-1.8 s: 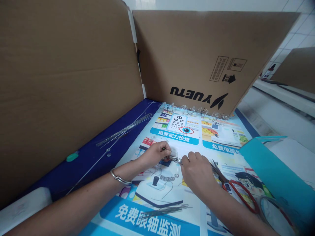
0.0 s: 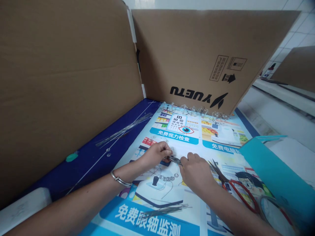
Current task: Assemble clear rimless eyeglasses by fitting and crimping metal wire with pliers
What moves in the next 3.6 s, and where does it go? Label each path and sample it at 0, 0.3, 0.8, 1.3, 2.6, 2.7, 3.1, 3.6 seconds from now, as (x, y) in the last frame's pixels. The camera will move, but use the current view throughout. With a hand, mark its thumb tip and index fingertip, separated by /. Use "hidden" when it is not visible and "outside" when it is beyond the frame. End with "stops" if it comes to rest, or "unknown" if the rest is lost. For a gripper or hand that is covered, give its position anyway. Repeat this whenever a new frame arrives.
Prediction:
yellow-handled pliers: (179, 162) (180, 162) (180, 162) (183, 157) (185, 158) (186, 156) (184, 157) (181, 160)
wire strung with clear beads: (165, 178) (165, 178) (165, 178) (166, 175) (166, 180) (167, 179) (165, 170) (165, 167)
left hand: (173, 152)/(170, 153) (173, 152)/(171, 153) (173, 151)/(170, 153) (171, 148)/(170, 150) (174, 155)/(174, 156) (174, 153)/(173, 154) (170, 145)/(169, 146) (167, 142)/(167, 144)
right hand: (182, 166)/(184, 165) (182, 165)/(184, 164) (183, 165)/(185, 164) (184, 160)/(186, 159) (181, 160)/(182, 161) (182, 159)/(183, 158) (176, 167)/(182, 158) (174, 172)/(181, 161)

